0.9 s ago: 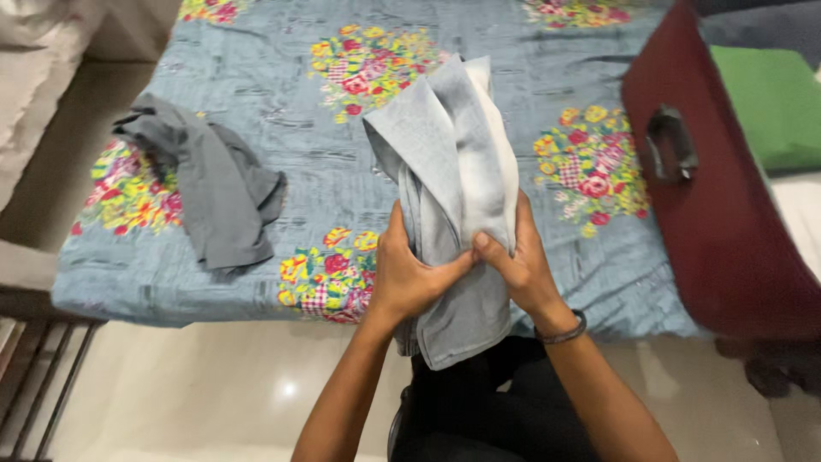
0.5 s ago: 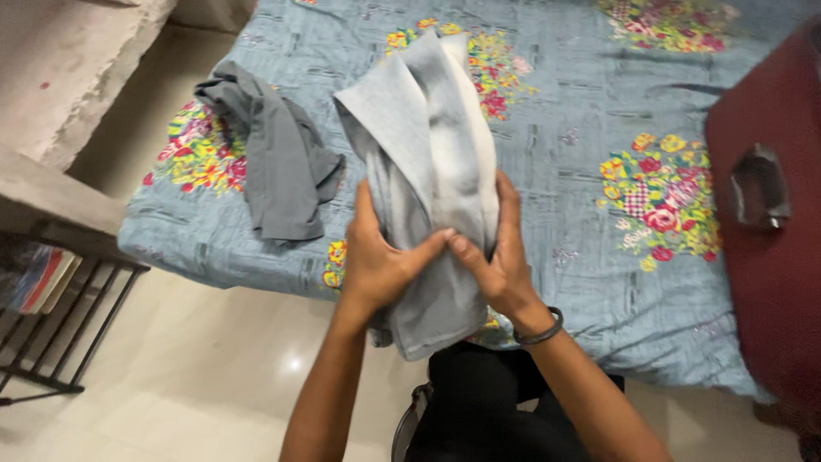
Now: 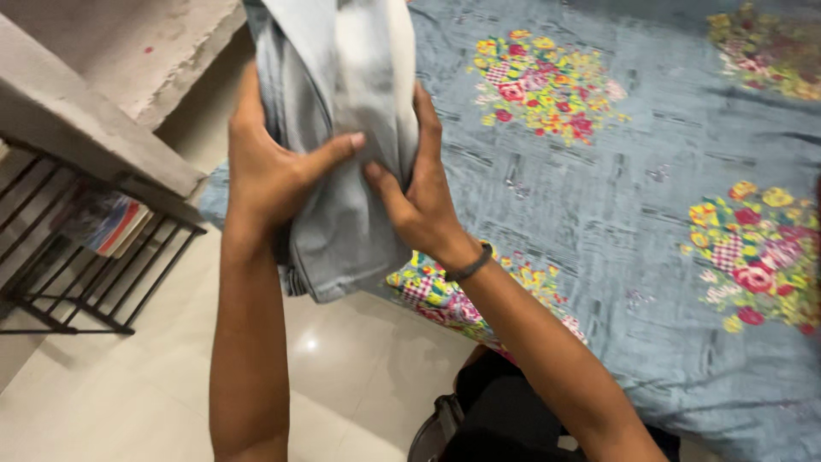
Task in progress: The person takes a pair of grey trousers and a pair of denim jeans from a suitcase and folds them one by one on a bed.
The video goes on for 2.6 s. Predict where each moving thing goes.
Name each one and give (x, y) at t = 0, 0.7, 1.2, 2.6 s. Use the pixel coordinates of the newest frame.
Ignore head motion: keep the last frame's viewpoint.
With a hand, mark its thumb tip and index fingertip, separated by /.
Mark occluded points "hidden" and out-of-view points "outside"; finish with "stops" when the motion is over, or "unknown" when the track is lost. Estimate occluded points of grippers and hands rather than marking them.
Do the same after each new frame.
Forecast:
light blue denim jeans: (337, 109) (307, 130) (307, 129) (351, 150)
left hand: (361, 140)/(295, 63) (327, 177)/(299, 160) (330, 211)/(288, 198) (586, 331)/(570, 283)
right hand: (374, 168)/(423, 93) (341, 193)/(335, 159) (359, 236)/(357, 191) (695, 378)/(736, 349)

